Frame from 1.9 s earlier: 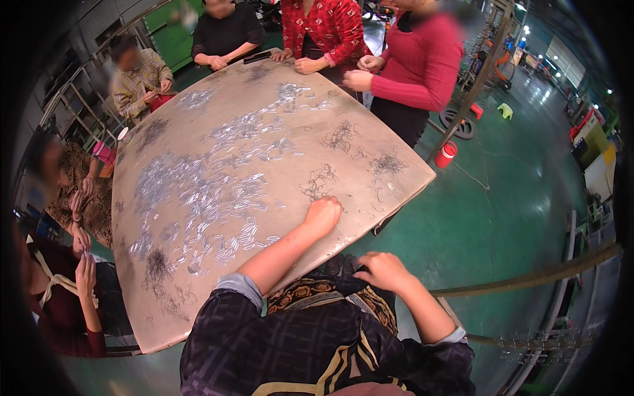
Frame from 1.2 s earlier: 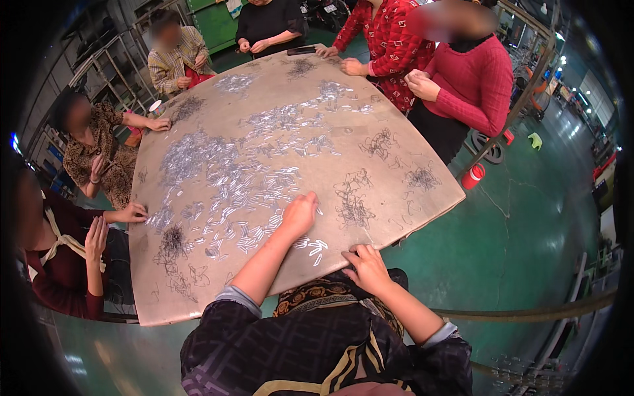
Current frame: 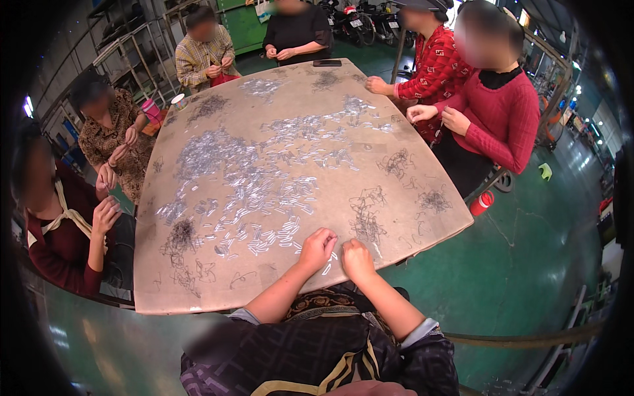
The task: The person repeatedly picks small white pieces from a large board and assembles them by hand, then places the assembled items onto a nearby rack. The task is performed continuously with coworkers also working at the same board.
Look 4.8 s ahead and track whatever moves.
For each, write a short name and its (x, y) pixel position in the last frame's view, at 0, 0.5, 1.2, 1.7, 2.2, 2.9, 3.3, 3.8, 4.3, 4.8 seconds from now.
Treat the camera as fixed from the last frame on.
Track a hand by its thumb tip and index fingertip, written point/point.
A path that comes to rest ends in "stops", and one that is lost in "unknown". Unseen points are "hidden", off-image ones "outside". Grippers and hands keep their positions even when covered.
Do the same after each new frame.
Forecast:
silver oval link with wire hook: (362, 249) (377, 248) (394, 268) (403, 271) (424, 294) (476, 380) (479, 388) (480, 379) (483, 379) (477, 387)
left hand: (335, 239)/(333, 238) (342, 237)/(341, 236) (389, 261)/(388, 261) (398, 265)/(397, 262) (419, 291)/(419, 289) (398, 288)/(401, 286) (396, 289)/(398, 287) (394, 290)/(395, 288) stops
right hand: (346, 252)/(346, 250) (379, 255)/(380, 253) (393, 275)/(394, 272) (397, 275)/(400, 273) (419, 297)/(424, 295) (476, 381)/(474, 381) (479, 388)/(475, 389) (478, 377)/(476, 378) (481, 379)/(480, 379) (476, 388)/(474, 388)

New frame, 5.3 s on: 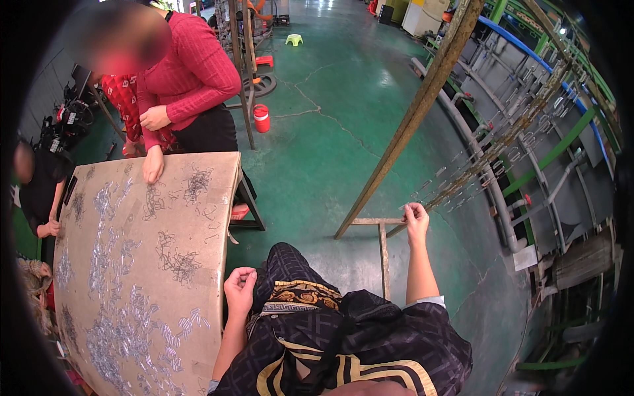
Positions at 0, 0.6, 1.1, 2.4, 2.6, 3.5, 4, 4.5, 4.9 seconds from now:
silver oval link with wire hook: (404, 207) (418, 209) (415, 208) (408, 210) (406, 206) hidden hidden hidden hidden
left hand: (254, 274)/(253, 271) (255, 274)/(254, 272) (256, 275)/(255, 272) (257, 279)/(256, 277) (257, 277)/(256, 275) (261, 277)/(259, 274) (264, 284)/(262, 282) (251, 291)/(249, 289) (193, 294)/(189, 289)
right hand: (406, 205)/(406, 206) (418, 209)/(418, 210) (415, 208)/(415, 209) (410, 209)/(410, 210) (408, 205)/(408, 206) (403, 211)/(406, 210) (340, 249)/(342, 246) (241, 245)/(236, 238) (193, 264)/(183, 243)

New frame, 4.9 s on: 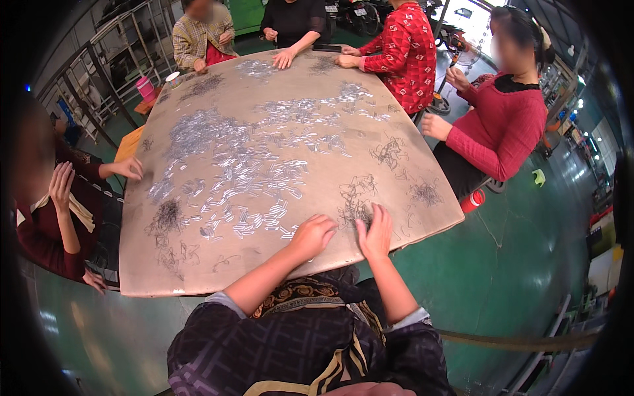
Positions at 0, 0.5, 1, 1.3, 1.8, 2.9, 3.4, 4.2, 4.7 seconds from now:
pile of dark wire hooks: (357, 203) (356, 205) (369, 202) (369, 202) (365, 209) (354, 213) (347, 211) (357, 215) (350, 213)
left hand: (333, 232)/(336, 227) (343, 188)/(343, 188) (360, 179)/(363, 175) (400, 186)/(404, 181) (345, 196)/(352, 195) (334, 212)/(335, 211) (328, 217)/(328, 216) (325, 212)/(326, 210) (310, 216)/(308, 216)
right hand: (360, 222)/(375, 205) (366, 221)/(380, 208) (363, 220)/(377, 208) (362, 221)/(376, 209) (362, 220)/(376, 209) (367, 220)/(380, 210) (368, 218)/(379, 209) (351, 231)/(362, 219) (350, 233)/(360, 222)

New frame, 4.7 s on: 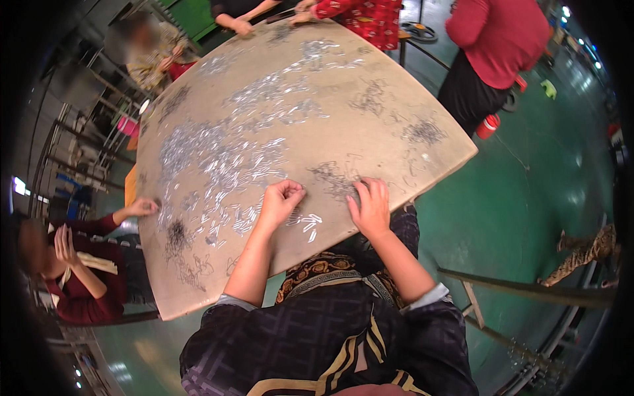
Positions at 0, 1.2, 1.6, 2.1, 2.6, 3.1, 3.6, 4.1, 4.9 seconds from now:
chain of silver links and wire hooks: hidden (314, 212) (302, 213) (301, 210) (346, 191) (349, 199) (366, 185) (355, 191) (325, 206)
thin dark wire hook: hidden hidden hidden hidden hidden hidden hidden (312, 182) (320, 204)
left hand: (303, 193)/(301, 193) (308, 211)/(305, 210) (297, 209)/(295, 208) (295, 207)/(292, 208) (336, 207)/(333, 205) (344, 207)/(341, 201) (326, 181)/(324, 177) (313, 189)/(311, 186) (320, 211)/(317, 208)
right hand: (348, 199)/(355, 185) (318, 217)/(320, 214) (322, 230)/(316, 220) (316, 226)/(315, 223) (347, 192)/(347, 186) (354, 196)/(354, 192) (367, 187)/(369, 183) (355, 192)/(357, 188) (331, 209)/(328, 203)

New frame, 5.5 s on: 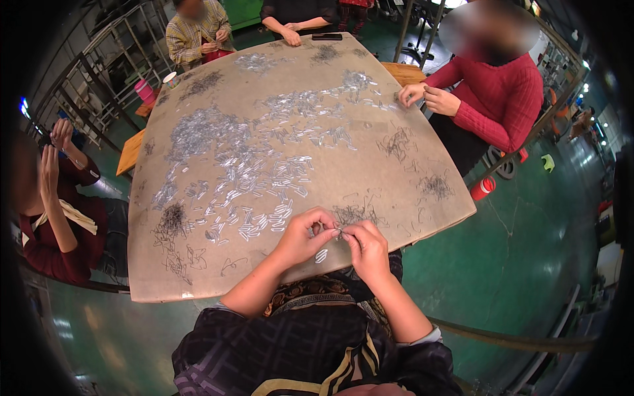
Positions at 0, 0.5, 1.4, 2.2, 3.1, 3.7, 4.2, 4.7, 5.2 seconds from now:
chain of silver links and wire hooks: (339, 231) (325, 227) (314, 231) (380, 256) (380, 281) (372, 271) (369, 275) (368, 278) hidden
silver oval link: (321, 254) (321, 254) (320, 246) (387, 248) hidden hidden hidden hidden hidden
thin dark wire hook: hidden hidden hidden hidden (330, 210) (366, 267) (368, 274) (368, 278) hidden
left hand: (334, 232)/(331, 230) (321, 226)/(316, 225) (311, 222)/(305, 220) (374, 263)/(370, 259) (326, 217)/(326, 215) (359, 265)/(357, 263) (364, 277)/(361, 274) (364, 280)/(363, 276) (354, 282)/(353, 279)
right hand: (345, 236)/(345, 232) (338, 245)/(336, 237) (320, 250)/(322, 246) (386, 247)/(386, 242) (381, 284)/(383, 279) (376, 278)/(378, 273) (372, 281)/(374, 276) (370, 283)/(372, 278) (348, 263)/(343, 254)

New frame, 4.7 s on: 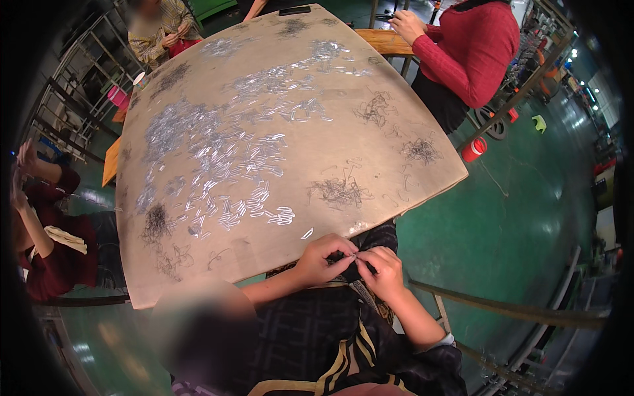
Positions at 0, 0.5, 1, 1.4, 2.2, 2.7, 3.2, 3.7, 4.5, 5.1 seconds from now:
pile of dark wire hooks: (339, 191) (339, 191) (339, 191) (339, 191) (339, 191) (350, 187) (360, 181) stops
chain of silver links and wire hooks: (355, 256) hidden hidden hidden (355, 244) (360, 242) (359, 247) (353, 249) (349, 244) (356, 249)
silver oval link: (307, 234) (307, 234) (322, 219) (332, 210) (357, 240) hidden hidden hidden hidden hidden
left hand: (351, 259)/(349, 256) (342, 262)/(339, 259) (338, 260)/(336, 257) (341, 254)/(339, 251) (349, 247)/(347, 239) (369, 204)/(353, 176) (293, 141)/(280, 127) (317, 200)/(315, 176) (312, 200)/(304, 176) (325, 174)/(323, 175)
right hand: (359, 262)/(360, 256) (333, 241)/(327, 233) (317, 240)/(318, 237) (336, 218)/(337, 213) (362, 244)/(362, 240) (363, 248)/(364, 243) (362, 252)/(362, 247) (356, 252)/(357, 248) (355, 250)/(355, 245) (358, 252)/(359, 249)

